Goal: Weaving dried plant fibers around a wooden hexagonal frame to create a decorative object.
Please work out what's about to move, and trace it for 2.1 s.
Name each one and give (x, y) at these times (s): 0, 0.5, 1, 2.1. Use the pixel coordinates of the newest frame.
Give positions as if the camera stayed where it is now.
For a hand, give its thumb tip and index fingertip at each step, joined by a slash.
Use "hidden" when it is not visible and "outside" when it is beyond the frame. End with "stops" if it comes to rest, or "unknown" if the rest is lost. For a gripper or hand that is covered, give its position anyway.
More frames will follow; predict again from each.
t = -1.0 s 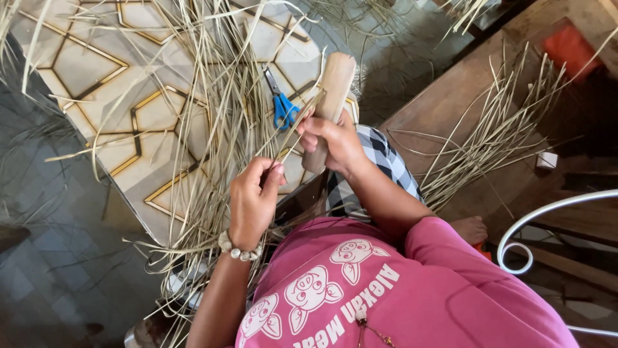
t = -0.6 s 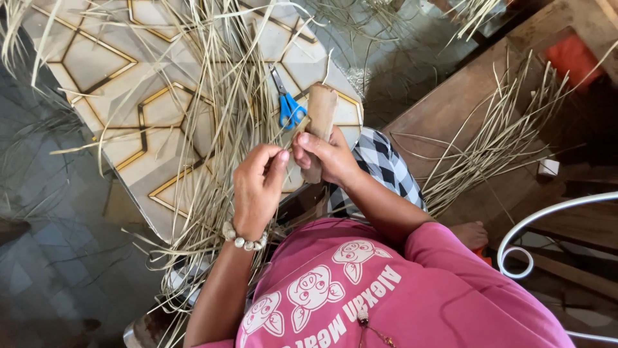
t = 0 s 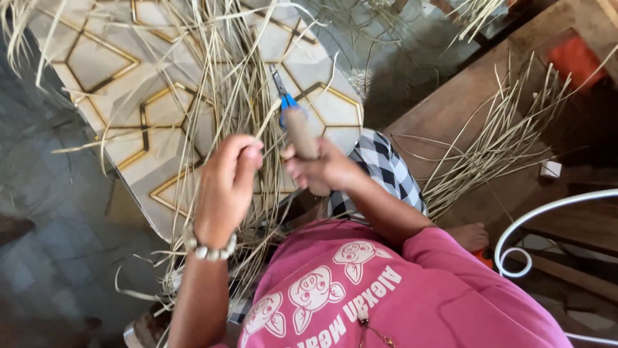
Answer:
wooden scraping stick: (306, 150) (327, 153) (407, 114) (412, 143)
long dried fiber strand: (266, 124) (274, 146) (285, 198) (322, 237)
left hand: (251, 146)/(258, 145) (248, 22)/(248, 39) (236, 248)/(247, 234) (263, 311)/(261, 301)
right hand: (294, 155)/(295, 153) (308, 164)/(311, 165) (390, 103)/(390, 105) (400, 129)/(398, 136)

